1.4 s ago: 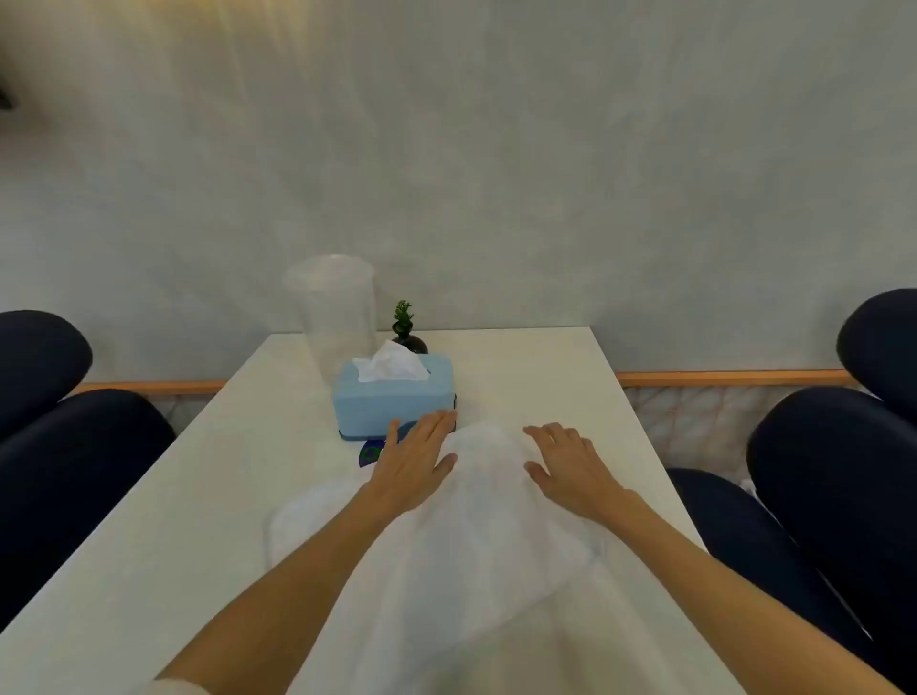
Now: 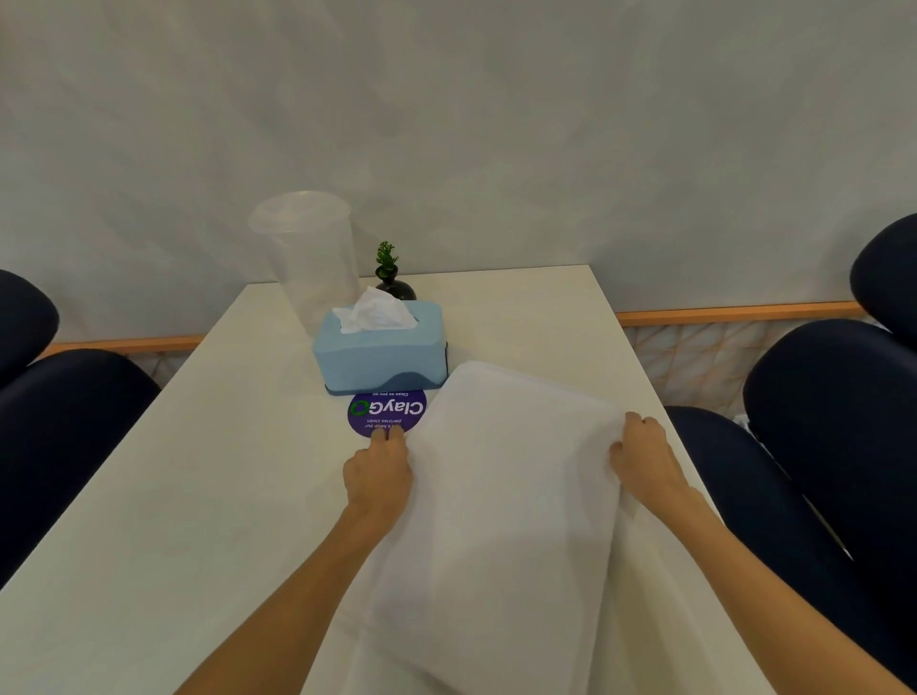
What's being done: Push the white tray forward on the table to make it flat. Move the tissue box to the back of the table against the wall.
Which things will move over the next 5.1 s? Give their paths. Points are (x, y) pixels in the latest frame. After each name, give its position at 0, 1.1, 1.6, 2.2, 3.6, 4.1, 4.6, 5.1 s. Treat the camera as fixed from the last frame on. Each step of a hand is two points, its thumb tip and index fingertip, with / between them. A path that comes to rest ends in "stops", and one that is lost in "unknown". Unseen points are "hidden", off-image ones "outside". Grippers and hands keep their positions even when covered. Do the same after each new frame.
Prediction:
white plastic tray: (499, 523) (564, 483) (565, 488) (574, 509) stops
light blue tissue box: (381, 345) (381, 345) (381, 345) (381, 345) (486, 283) (518, 289) (521, 271) (522, 268)
left hand: (401, 450)/(390, 428) (461, 455)/(450, 457) (461, 452)/(451, 462) (303, 342)/(288, 347) (432, 282)/(428, 284) (475, 274)/(471, 291) (492, 257)/(486, 278) (492, 254)/(486, 272)
right hand: (623, 440)/(626, 431) (656, 432)/(658, 424) (650, 428)/(659, 408) (460, 339)/(469, 331) (519, 273)/(527, 269) (547, 272)/(553, 275) (548, 249)/(560, 255) (551, 245)/(567, 254)

